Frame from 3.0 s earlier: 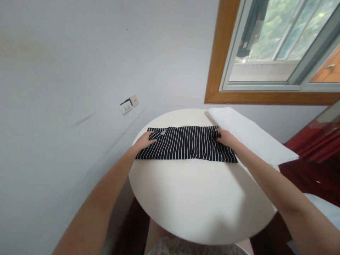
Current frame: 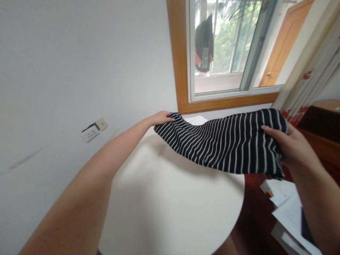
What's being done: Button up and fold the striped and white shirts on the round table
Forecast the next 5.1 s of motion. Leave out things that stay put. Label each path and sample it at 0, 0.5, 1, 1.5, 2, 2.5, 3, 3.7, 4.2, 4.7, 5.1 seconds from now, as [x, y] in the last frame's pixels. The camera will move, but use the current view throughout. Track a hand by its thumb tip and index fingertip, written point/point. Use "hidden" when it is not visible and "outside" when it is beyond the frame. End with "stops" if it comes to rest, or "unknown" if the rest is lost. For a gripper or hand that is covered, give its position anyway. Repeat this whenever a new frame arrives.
black shirt with white stripes: [220, 144] [210, 142] [210, 144] [211, 143] [215, 144] [215, 144] [215, 144] [215, 144] [216, 144] [211, 144] [170, 173]
left hand: [175, 121]/[174, 121] [199, 113]/[197, 106] [194, 127]/[188, 124] [189, 136]/[186, 130] [151, 182]/[146, 167] [151, 185]/[149, 172] unknown
right hand: [263, 129]/[264, 122] [233, 149]/[233, 145] [238, 142]/[245, 135] [240, 145]/[241, 142] [185, 172]/[184, 158] unknown

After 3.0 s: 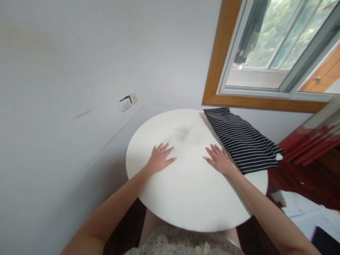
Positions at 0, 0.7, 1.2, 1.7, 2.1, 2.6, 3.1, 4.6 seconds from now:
black shirt with white stripes: [242, 140] [242, 140] [239, 140] [237, 138] [192, 154] [184, 162] [189, 185] [186, 175]

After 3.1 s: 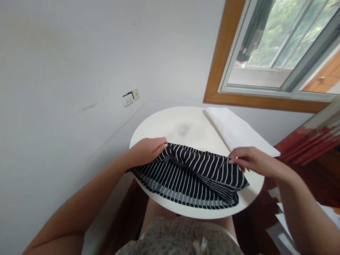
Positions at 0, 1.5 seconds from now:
black shirt with white stripes: [189, 176] [185, 168]
left hand: [166, 145]/[165, 147] [166, 125]/[165, 119]
right hand: [229, 159]/[228, 162] [202, 131]/[203, 126]

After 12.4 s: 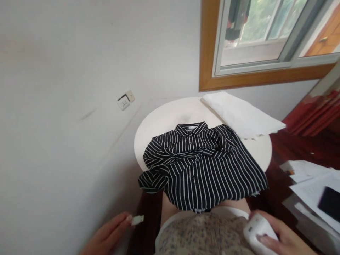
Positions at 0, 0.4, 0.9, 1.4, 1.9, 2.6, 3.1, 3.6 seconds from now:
white power bank: [261, 236] [202, 237] [197, 235] [199, 238] [198, 248] [205, 254] [205, 253] [203, 252]
white USB cable: [136, 220] [161, 242] [162, 240] [158, 231] [156, 243] [160, 249] [163, 245] [163, 241]
left hand: [136, 218]/[134, 227] [159, 240]/[157, 250] [164, 242]/[159, 250] [160, 232]/[156, 242] [158, 244]/outside [165, 249]/outside [165, 250]/outside [156, 241]/[149, 252]
right hand: [255, 234]/[247, 226] [194, 252]/[189, 224] outside/[183, 230] [188, 250]/[183, 227] [180, 237]/[177, 234] [179, 242]/[184, 242] [179, 239]/[184, 240] [177, 236]/[182, 236]

